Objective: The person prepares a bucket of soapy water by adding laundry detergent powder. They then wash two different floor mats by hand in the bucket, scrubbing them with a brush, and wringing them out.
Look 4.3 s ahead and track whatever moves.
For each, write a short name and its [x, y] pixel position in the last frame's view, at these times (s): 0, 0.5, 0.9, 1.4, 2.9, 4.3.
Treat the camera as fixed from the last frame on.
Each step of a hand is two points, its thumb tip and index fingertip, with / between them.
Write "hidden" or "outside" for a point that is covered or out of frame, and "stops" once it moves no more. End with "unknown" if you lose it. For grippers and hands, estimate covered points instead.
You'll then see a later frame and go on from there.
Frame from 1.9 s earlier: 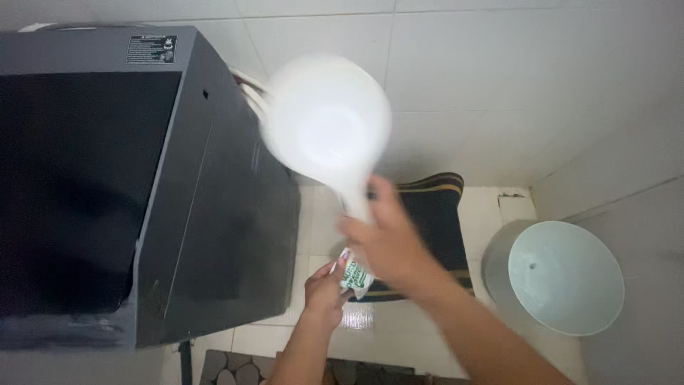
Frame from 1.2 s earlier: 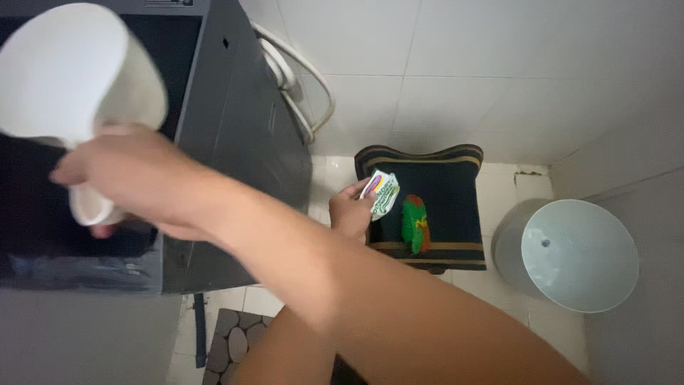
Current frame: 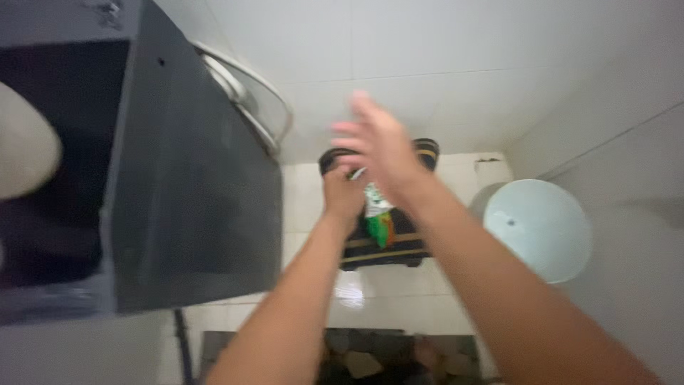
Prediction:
laundry detergent powder packet: [374, 198] [425, 174] [444, 207] [515, 232] [608, 229] [596, 238]
left hand: [374, 167]/[372, 162] [419, 153]/[417, 151] [444, 188]/[437, 181] [530, 219]/[516, 211] [610, 241]/[596, 225] [596, 245]/[585, 238]
right hand: [361, 102]/[352, 108] [439, 177]/[424, 170] [451, 223]/[444, 216] [511, 259]/[506, 241] [655, 289]/[666, 270] outside

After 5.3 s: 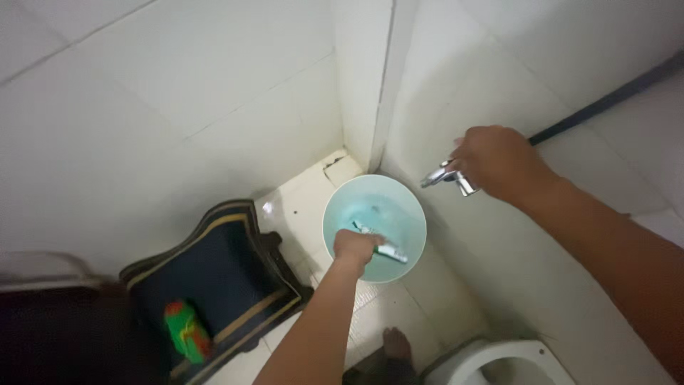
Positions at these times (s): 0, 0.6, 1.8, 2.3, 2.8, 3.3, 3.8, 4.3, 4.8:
laundry detergent powder packet: [381, 245] [357, 246] [356, 259] [357, 252] [347, 251] [353, 262] [344, 292] [80, 327] [230, 233]
chrome faucet handle: [460, 169] [440, 173] stops
left hand: [379, 239]/[371, 244] [360, 246]/[345, 243] [366, 266]/[363, 268] [361, 255]/[356, 266] [345, 263]/[338, 248] [340, 274]/[344, 262] [331, 300]/[339, 297] [91, 345]/[99, 347] [225, 251]/[229, 247]
right hand: [453, 167]/[453, 167] [439, 212]/[455, 167] [379, 279]/[374, 259] [376, 280]/[376, 261] [389, 268]/[388, 262] [358, 278]/[359, 281] [356, 288]/[351, 291] [346, 268]/[350, 265] [318, 228]/[323, 231]

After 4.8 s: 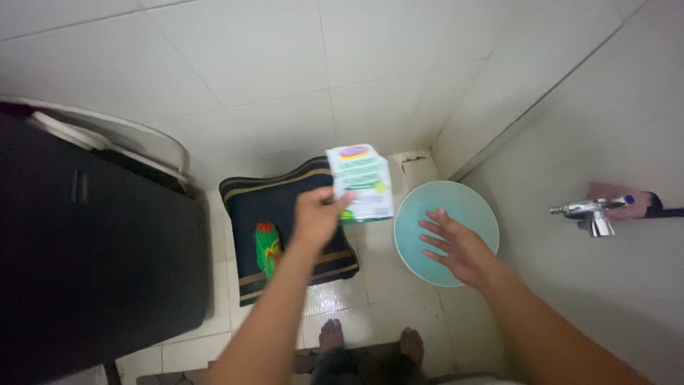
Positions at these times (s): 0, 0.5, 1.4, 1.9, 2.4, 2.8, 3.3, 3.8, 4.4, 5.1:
laundry detergent powder packet: [360, 183] [365, 178] [134, 238] [303, 188] [497, 253] [629, 354] outside outside outside outside
left hand: [351, 197]/[352, 195] [357, 180]/[356, 180] [116, 253]/[118, 238] [280, 174]/[288, 184] [483, 223]/[478, 228] [620, 323]/[615, 318] outside outside outside outside
right hand: [441, 212]/[427, 216] [388, 192]/[385, 195] [176, 235]/[184, 233] [306, 185]/[300, 182] [514, 259]/[496, 249] [660, 375]/[625, 351] outside outside outside outside

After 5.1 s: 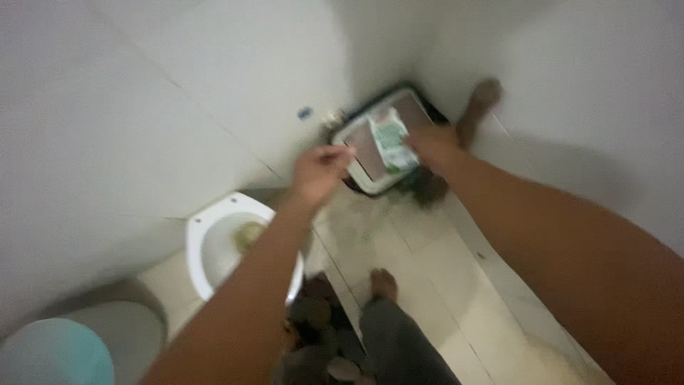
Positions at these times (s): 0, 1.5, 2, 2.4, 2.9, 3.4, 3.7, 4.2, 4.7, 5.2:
pink trash bin swing lid: [385, 137] [380, 121] [373, 127] [339, 136] [327, 239] [327, 239] hidden hidden hidden hidden
left hand: [348, 154]/[344, 153] [314, 226]/[315, 222] [292, 244]/[295, 236] [235, 274]/[242, 263] [156, 344]/[142, 303] outside outside outside outside outside
right hand: [402, 138]/[405, 146] [358, 157]/[365, 154] [361, 155]/[369, 151] [334, 168]/[339, 129] [351, 193]/[351, 134] [277, 251]/[255, 190] [190, 333]/[138, 273] outside outside outside

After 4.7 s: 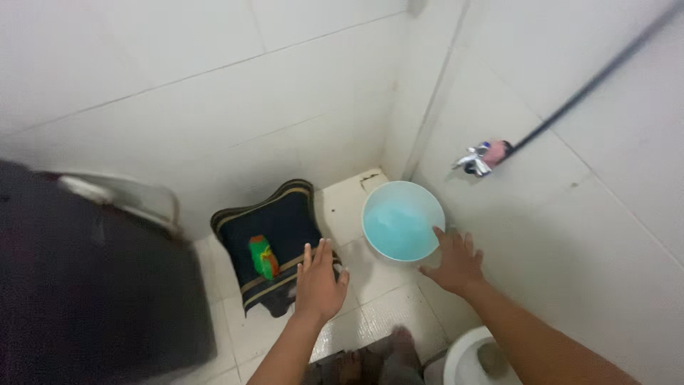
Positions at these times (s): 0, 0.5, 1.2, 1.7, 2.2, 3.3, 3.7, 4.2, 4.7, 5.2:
left hand: [345, 272]/[326, 241] [323, 273]/[298, 253] [303, 282]/[279, 267] [291, 288]/[270, 279] [262, 264]/[243, 254] [193, 228]/[174, 225] [163, 239]/[139, 235] [213, 226]/[197, 224] [249, 249]/[236, 249] [254, 276]/[242, 287]
right hand: [421, 271]/[438, 228] [408, 258]/[414, 215] [369, 254]/[373, 215] [368, 254]/[373, 219] [385, 259]/[390, 227] [261, 213]/[263, 184] [247, 218]/[245, 186] [269, 202]/[271, 172] [292, 223]/[291, 199] [273, 254]/[269, 234]

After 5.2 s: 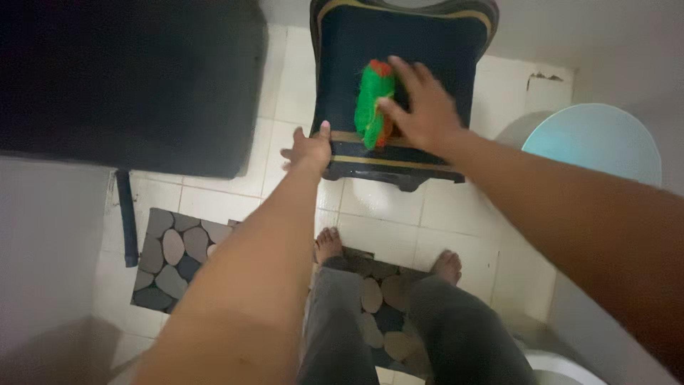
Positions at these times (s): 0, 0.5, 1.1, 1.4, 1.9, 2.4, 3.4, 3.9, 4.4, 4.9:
dark mat with gold stripes: [398, 80] [398, 80] [376, 99] [377, 83] outside outside [537, 49] [626, 84] [659, 83] [555, 120]
green and orange scrub brush: [375, 104] [378, 102] [447, 125] [461, 111] [447, 151] [418, 142] [395, 131] stops
left hand: [328, 120]/[302, 125] [315, 139]/[317, 151] [301, 118]/[321, 114] [331, 53]/[362, 48] outside outside outside outside outside [641, 102]/[591, 124]
right hand: [386, 107]/[398, 64] [372, 137]/[372, 80] [428, 152]/[464, 110] [438, 140]/[476, 104] [429, 144]/[464, 135] [412, 143]/[459, 111] [647, 86]/outside outside [611, 203]/outside [573, 202]/[624, 170]

